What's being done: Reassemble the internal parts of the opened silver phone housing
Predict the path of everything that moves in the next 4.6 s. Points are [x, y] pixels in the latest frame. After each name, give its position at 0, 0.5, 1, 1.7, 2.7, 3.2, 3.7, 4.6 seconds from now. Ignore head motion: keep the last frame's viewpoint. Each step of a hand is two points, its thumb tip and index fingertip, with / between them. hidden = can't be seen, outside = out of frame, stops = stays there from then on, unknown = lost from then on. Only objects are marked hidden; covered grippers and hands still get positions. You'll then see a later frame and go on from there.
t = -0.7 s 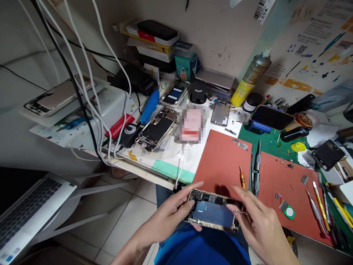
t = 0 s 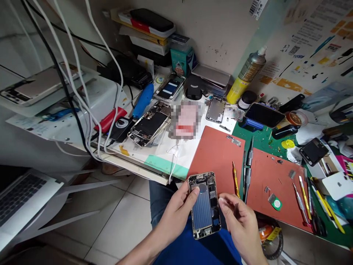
opened silver phone housing: [204, 205] [207, 215] [207, 216] [208, 212] [210, 214] [209, 212] [208, 214] [205, 205]
small dark metal screwdriver: hidden [232, 192] [230, 193] [230, 194] [229, 195] [229, 196] [228, 193] [233, 225]
left hand: [200, 187]/[205, 178] [207, 192]/[212, 188] [207, 190]/[213, 187] [207, 198]/[214, 194] [205, 200]/[214, 195] [205, 196]/[212, 202] [206, 191]/[213, 195] [203, 173]/[206, 175]
right hand: [219, 200]/[215, 200] [214, 187]/[213, 187] [212, 188]/[213, 188] [210, 190]/[214, 190] [211, 192]/[214, 188] [211, 192]/[214, 189] [211, 189]/[214, 193] [219, 217]/[213, 229]

